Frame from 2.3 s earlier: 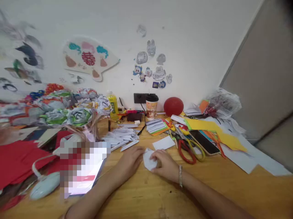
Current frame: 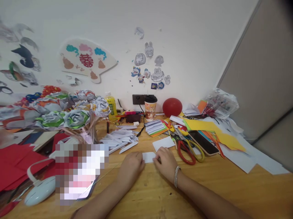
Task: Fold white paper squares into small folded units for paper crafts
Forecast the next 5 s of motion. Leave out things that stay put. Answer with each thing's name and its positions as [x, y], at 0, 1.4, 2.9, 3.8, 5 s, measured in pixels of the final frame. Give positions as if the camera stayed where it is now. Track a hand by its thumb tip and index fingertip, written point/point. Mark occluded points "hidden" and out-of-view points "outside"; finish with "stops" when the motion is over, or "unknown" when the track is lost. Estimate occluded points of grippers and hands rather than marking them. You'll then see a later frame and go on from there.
left hand: [141, 159]/[142, 163] [138, 159]/[139, 164] [150, 178]/[148, 162] [140, 160]/[143, 164] [139, 157]/[140, 163]
right hand: [155, 158]/[157, 161] [154, 159]/[155, 161] [150, 165]/[147, 162] [154, 161]/[157, 160] [154, 156]/[155, 159]

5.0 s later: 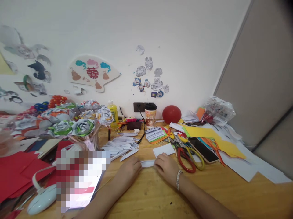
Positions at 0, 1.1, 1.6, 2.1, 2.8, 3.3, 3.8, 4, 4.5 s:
small white paper piece: [147, 164] [148, 164] [149, 166] [147, 171] [149, 169] [151, 169] [152, 169] [151, 166] [134, 141]
left hand: [139, 165]/[141, 171] [140, 169]/[147, 166] [143, 171]/[147, 169] [140, 169]/[140, 176] [147, 187]/[147, 166] [149, 191]/[150, 163] [147, 192]/[150, 166] [147, 193]/[150, 164] [149, 190]/[148, 165]
right hand: [155, 164]/[155, 167] [157, 164]/[157, 165] [154, 167]/[154, 169] [154, 170]/[154, 172] [158, 176]/[150, 167] [154, 183]/[150, 166] [159, 171]/[157, 170] [155, 167]/[156, 172] [134, 148]/[132, 139]

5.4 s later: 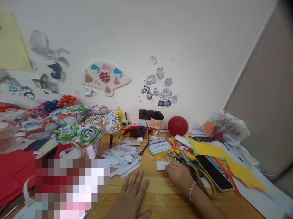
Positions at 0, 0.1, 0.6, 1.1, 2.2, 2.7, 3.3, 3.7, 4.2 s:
small white paper piece: [166, 165] [165, 165] [153, 189] [152, 189] [151, 184] [152, 183] [154, 187] [151, 190] [151, 189]
left hand: [145, 214]/[150, 181] [144, 213]/[152, 181] [143, 199]/[151, 175] [146, 196]/[153, 189] outside/[157, 194] outside/[158, 195] [143, 201]/[149, 178] [143, 190]/[148, 188] [145, 188]/[144, 193]
right hand: [166, 169]/[166, 173] [166, 168]/[166, 173] [148, 199]/[152, 203] [156, 187]/[153, 193] [155, 180]/[153, 182] [155, 181]/[155, 182] [155, 185]/[155, 186] [152, 188]/[152, 189] [153, 186]/[154, 188]

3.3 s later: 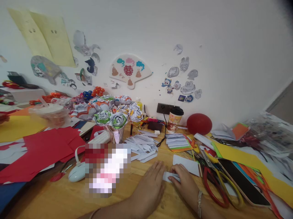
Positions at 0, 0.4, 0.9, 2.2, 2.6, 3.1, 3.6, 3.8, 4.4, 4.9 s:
small white paper piece: [170, 177] [167, 179] [168, 178] [174, 185] [176, 177] [171, 179] stops
left hand: [159, 186]/[166, 168] [160, 177]/[164, 177] [162, 175]/[161, 180] [165, 178]/[167, 186] [166, 175]/[166, 179] [168, 182]/[162, 190] [171, 181]/[167, 197] [171, 186]/[166, 194] [175, 185]/[164, 193] [172, 187]/[166, 194]
right hand: [170, 175]/[170, 176] [168, 177]/[168, 178] [170, 176]/[170, 177] [173, 191]/[177, 195] [184, 182]/[184, 182] [176, 177]/[178, 175] [168, 179]/[174, 185] [169, 179]/[176, 185] [179, 172]/[185, 181] [176, 177]/[182, 188]

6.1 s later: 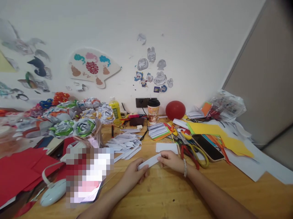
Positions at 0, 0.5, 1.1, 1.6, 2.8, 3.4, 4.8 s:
left hand: [151, 165]/[147, 169] [149, 162]/[146, 163] [147, 159]/[143, 163] [144, 156]/[142, 157] [147, 165]/[151, 162] [150, 175]/[151, 176] [152, 174]/[151, 175]
right hand: [156, 158]/[161, 165] [156, 157]/[163, 163] [157, 154]/[164, 160] [157, 154]/[158, 160] [155, 167]/[151, 166] [155, 173]/[155, 174] [156, 177]/[156, 175]

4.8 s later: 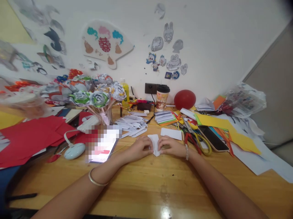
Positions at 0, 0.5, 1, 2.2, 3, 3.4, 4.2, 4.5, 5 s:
left hand: [155, 150]/[154, 151] [154, 148]/[153, 150] [153, 148]/[153, 151] [153, 148]/[151, 146] [152, 147]/[150, 144] [146, 148]/[154, 147] [149, 151]/[155, 147] [150, 162]/[155, 151] [151, 148]/[152, 150]
right hand: [159, 153]/[159, 152] [156, 150]/[159, 151] [156, 148]/[158, 149] [154, 155]/[158, 146] [154, 154]/[155, 144] [164, 144]/[160, 139] [160, 145]/[156, 146] [159, 150]/[157, 152] [158, 150]/[158, 151]

